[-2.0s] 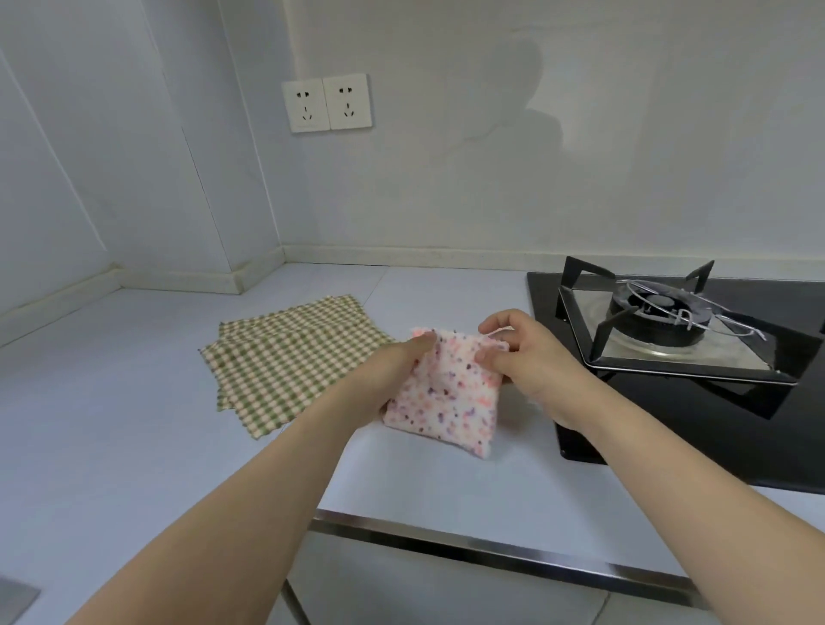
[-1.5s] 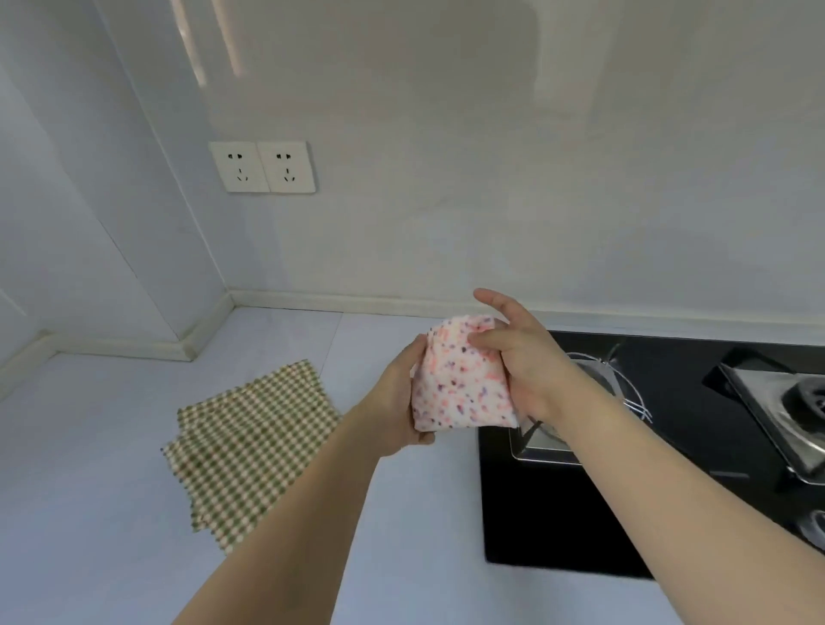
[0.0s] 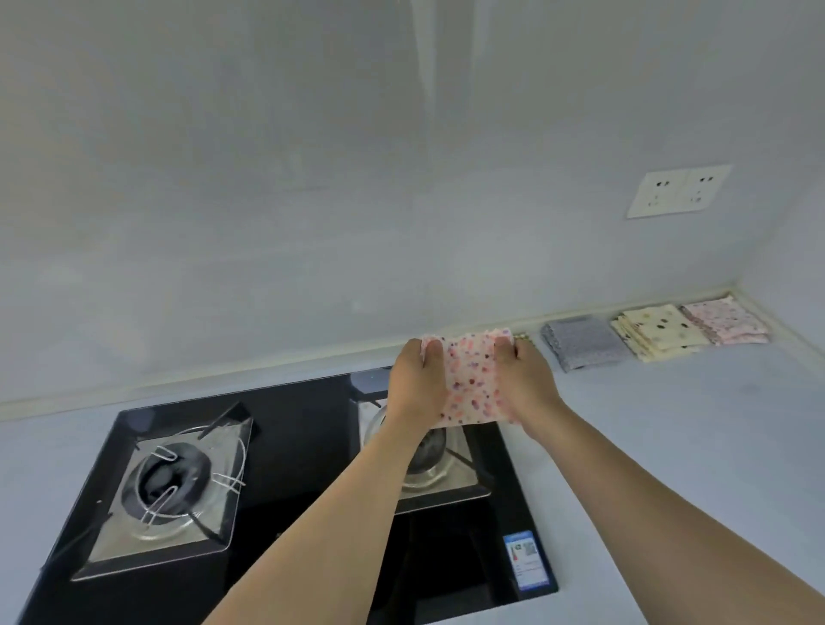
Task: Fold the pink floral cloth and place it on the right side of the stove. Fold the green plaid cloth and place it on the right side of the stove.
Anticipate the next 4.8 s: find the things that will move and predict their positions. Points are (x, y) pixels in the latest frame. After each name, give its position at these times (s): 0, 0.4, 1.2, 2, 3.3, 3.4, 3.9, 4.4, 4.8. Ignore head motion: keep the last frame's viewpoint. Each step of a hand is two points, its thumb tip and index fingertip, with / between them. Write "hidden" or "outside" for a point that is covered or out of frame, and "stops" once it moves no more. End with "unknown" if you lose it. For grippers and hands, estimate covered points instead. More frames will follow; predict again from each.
pink floral cloth: (470, 379) (620, 346) (760, 296) (781, 285) hidden hidden hidden hidden hidden
left hand: (434, 339)/(441, 352) (579, 313)/(583, 327) (710, 296)/(717, 297) (679, 280)/(669, 270) (147, 402)/(155, 379) (97, 416)/(106, 394) outside outside outside
right hand: (505, 333)/(498, 341) (644, 322)/(627, 336) (794, 293)/(797, 288) (729, 290)/(719, 280) (211, 402)/(218, 368) (173, 409)/(182, 374) outside outside outside

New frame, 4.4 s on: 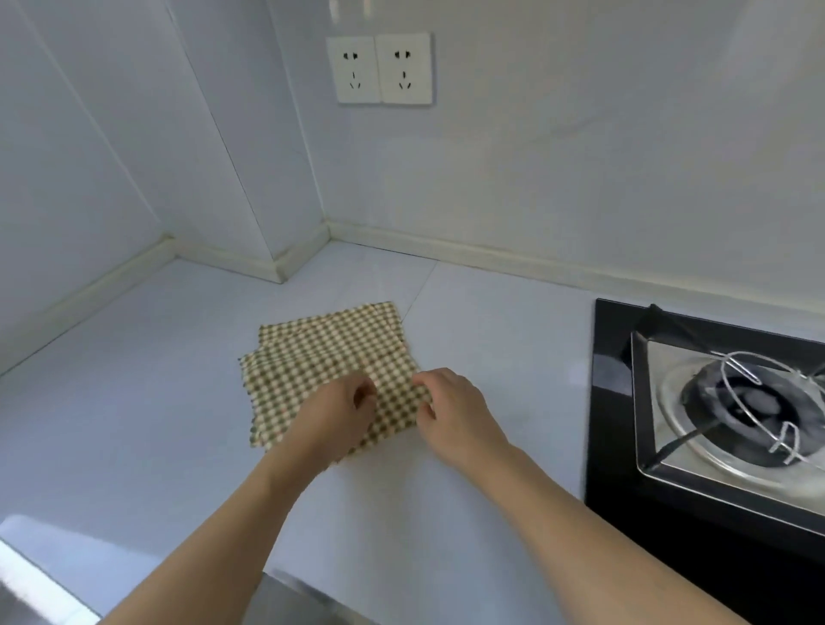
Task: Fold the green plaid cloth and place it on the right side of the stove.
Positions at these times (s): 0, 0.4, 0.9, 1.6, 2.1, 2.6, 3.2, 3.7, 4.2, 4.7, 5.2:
green plaid cloth: (333, 384) (334, 392) (343, 393) (363, 419) (412, 463) (391, 464) (390, 473) (403, 455) (418, 497) (449, 518) (458, 531)
left hand: (371, 393)/(376, 398) (343, 445)/(342, 439) (343, 409)/(356, 416) (317, 429)/(325, 432) (277, 369)/(294, 382) (309, 507)/(335, 495) (329, 523)/(344, 503) (337, 439)/(338, 461) (335, 498)/(327, 505) (339, 529)/(341, 549) (350, 542)/(346, 555)
right hand: (425, 400)/(411, 374) (414, 432)/(407, 409) (411, 412)/(405, 401) (412, 451)/(400, 448) (503, 364)/(472, 363) (471, 506)/(448, 505) (427, 553)/(422, 518) (446, 513)/(441, 518) (533, 489)/(529, 500) (578, 495)/(570, 515) (560, 508)/(556, 512)

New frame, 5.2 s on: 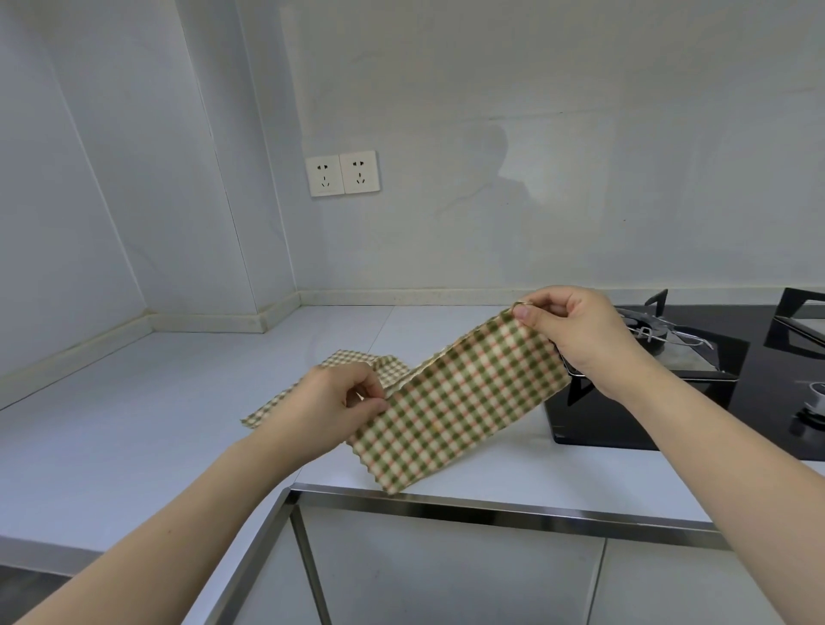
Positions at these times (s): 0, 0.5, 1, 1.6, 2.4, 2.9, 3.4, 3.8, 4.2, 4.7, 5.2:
green plaid cloth: (458, 397) (453, 389) (465, 368) (443, 420) (449, 410) (460, 412) (459, 412) (445, 428) (451, 432) (460, 427) (474, 414)
left hand: (382, 401)/(382, 404) (375, 391)/(364, 401) (379, 355)/(387, 365) (389, 398)/(367, 422) (410, 420)/(408, 430) (448, 406)/(431, 410) (472, 458)/(439, 429) (407, 493)/(434, 445) (403, 518)/(415, 470) (421, 402)/(428, 418) (451, 374)/(437, 391)
right hand: (512, 307)/(511, 310) (509, 298)/(509, 307) (546, 277)/(546, 289) (480, 359)/(477, 353) (446, 383)/(446, 369) (452, 386)/(449, 368) (462, 383)/(454, 364) (463, 412)/(446, 409) (450, 511)/(463, 493) (499, 399)/(498, 419) (508, 377)/(513, 388)

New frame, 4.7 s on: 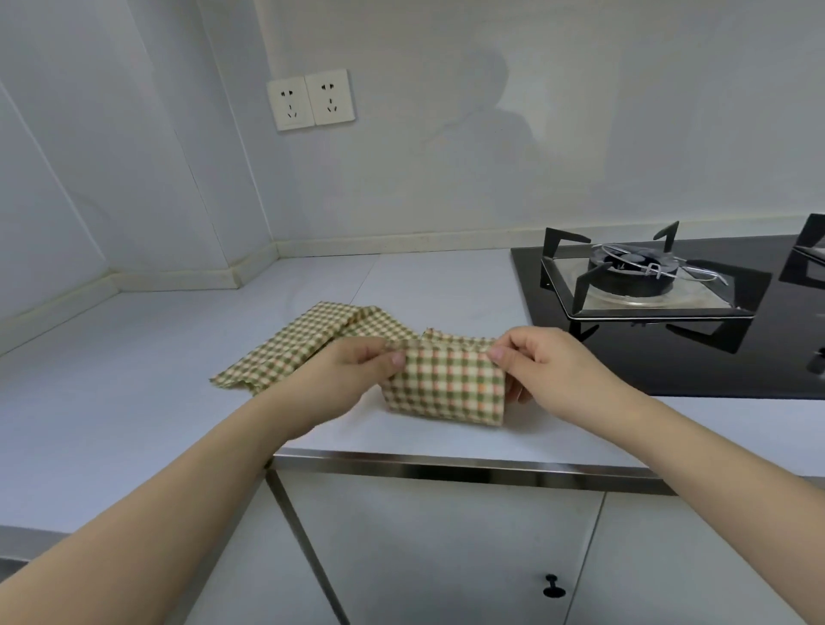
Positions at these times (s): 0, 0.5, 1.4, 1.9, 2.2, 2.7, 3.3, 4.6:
green plaid cloth: (446, 380) (463, 366) (458, 365) (457, 370) (457, 368) (456, 371) (456, 372) (519, 309)
left hand: (401, 354)/(409, 371) (438, 322)/(423, 342) (431, 327)/(441, 306) (445, 326)/(450, 332) (442, 307)/(435, 330) (449, 319)/(435, 338) (444, 316)/(432, 312) (502, 261)/(498, 287)
right hand: (489, 347)/(488, 369) (501, 323)/(506, 336) (484, 338)/(490, 334) (491, 333)/(499, 340) (501, 324)/(496, 337) (495, 328)/(499, 342) (493, 328)/(496, 337) (549, 276)/(536, 238)

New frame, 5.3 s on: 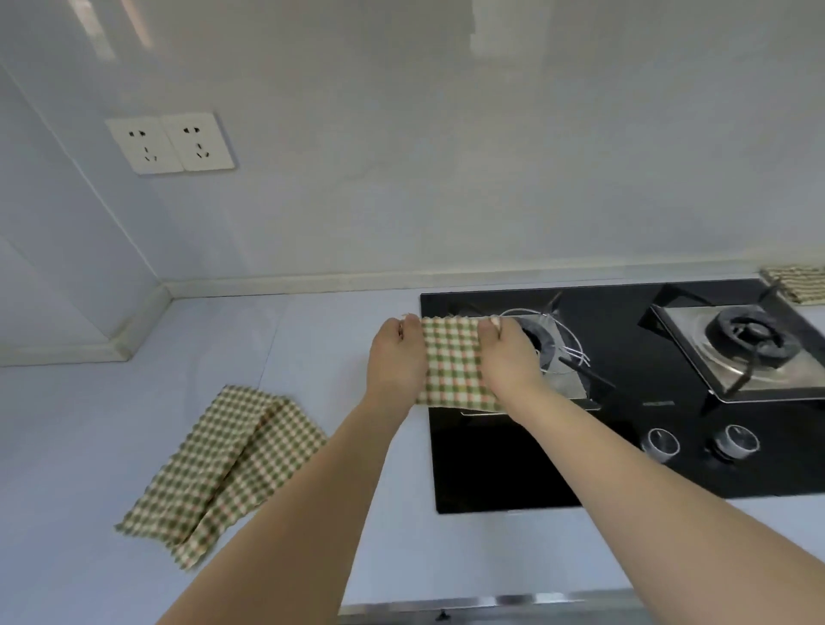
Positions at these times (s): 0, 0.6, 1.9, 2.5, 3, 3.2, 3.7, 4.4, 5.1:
green plaid cloth: (454, 363) (750, 337) (823, 278) (817, 280) (817, 280) (817, 280) hidden hidden hidden
green plaid cloth: (224, 469) (224, 469) (224, 469) (224, 469) (224, 469) (224, 469) (224, 469) (230, 421) (261, 576)
left hand: (406, 312)/(416, 338) (721, 267)/(721, 295) (800, 261)/(796, 262) (824, 258)/(802, 245) (659, 273)/(635, 262) (603, 283)/(585, 266) (323, 360)/(317, 344) (261, 468)/(263, 432) (220, 568)/(211, 556)
right hand: (488, 316)/(481, 329) (813, 285)/(775, 309) outside outside (731, 276)/(715, 250) (660, 284)/(643, 253) (414, 326)/(400, 296) (277, 450)/(277, 430) (282, 578)/(296, 540)

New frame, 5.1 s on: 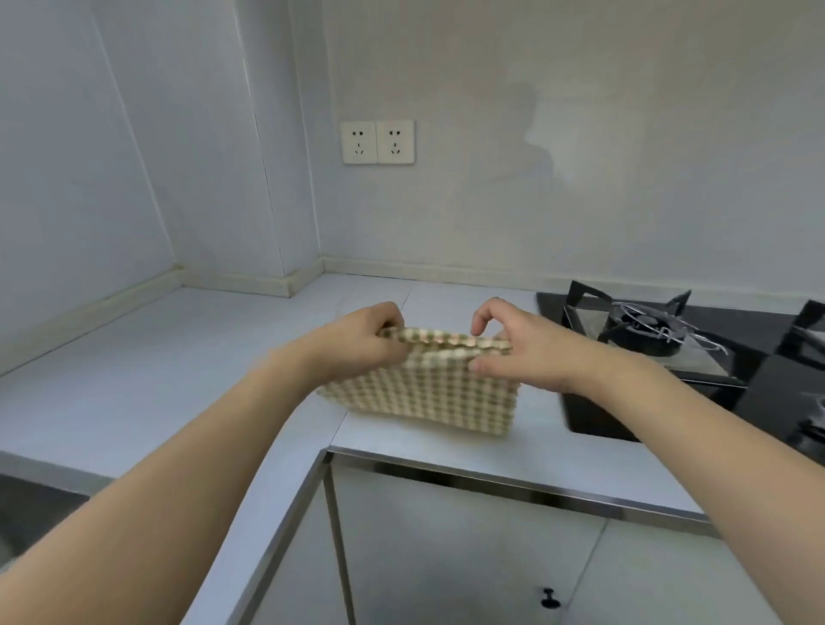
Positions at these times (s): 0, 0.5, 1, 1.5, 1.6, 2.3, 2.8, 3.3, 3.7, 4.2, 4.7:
green plaid cloth: (432, 379) (441, 421) (435, 378) (433, 385) (433, 385) (449, 374) (440, 369) (457, 391) (444, 392) (424, 387) (428, 387)
left hand: (408, 351)/(398, 346) (403, 303)/(407, 322) (384, 336)/(403, 338) (401, 411)/(409, 405) (405, 415)/(410, 404) (398, 354)/(392, 367) (394, 328)/(384, 340) (397, 349)/(388, 358) (370, 364)/(373, 371) (369, 347)/(377, 335) (423, 400)/(402, 358)
right hand: (462, 363)/(474, 341) (500, 310)/(501, 324) (484, 348)/(471, 346) (510, 391)/(496, 391) (507, 397)/(494, 395) (496, 372)/(499, 369) (518, 327)/(512, 329) (530, 330)/(518, 345) (495, 332)/(487, 337) (438, 357)/(439, 346) (443, 363)/(444, 343)

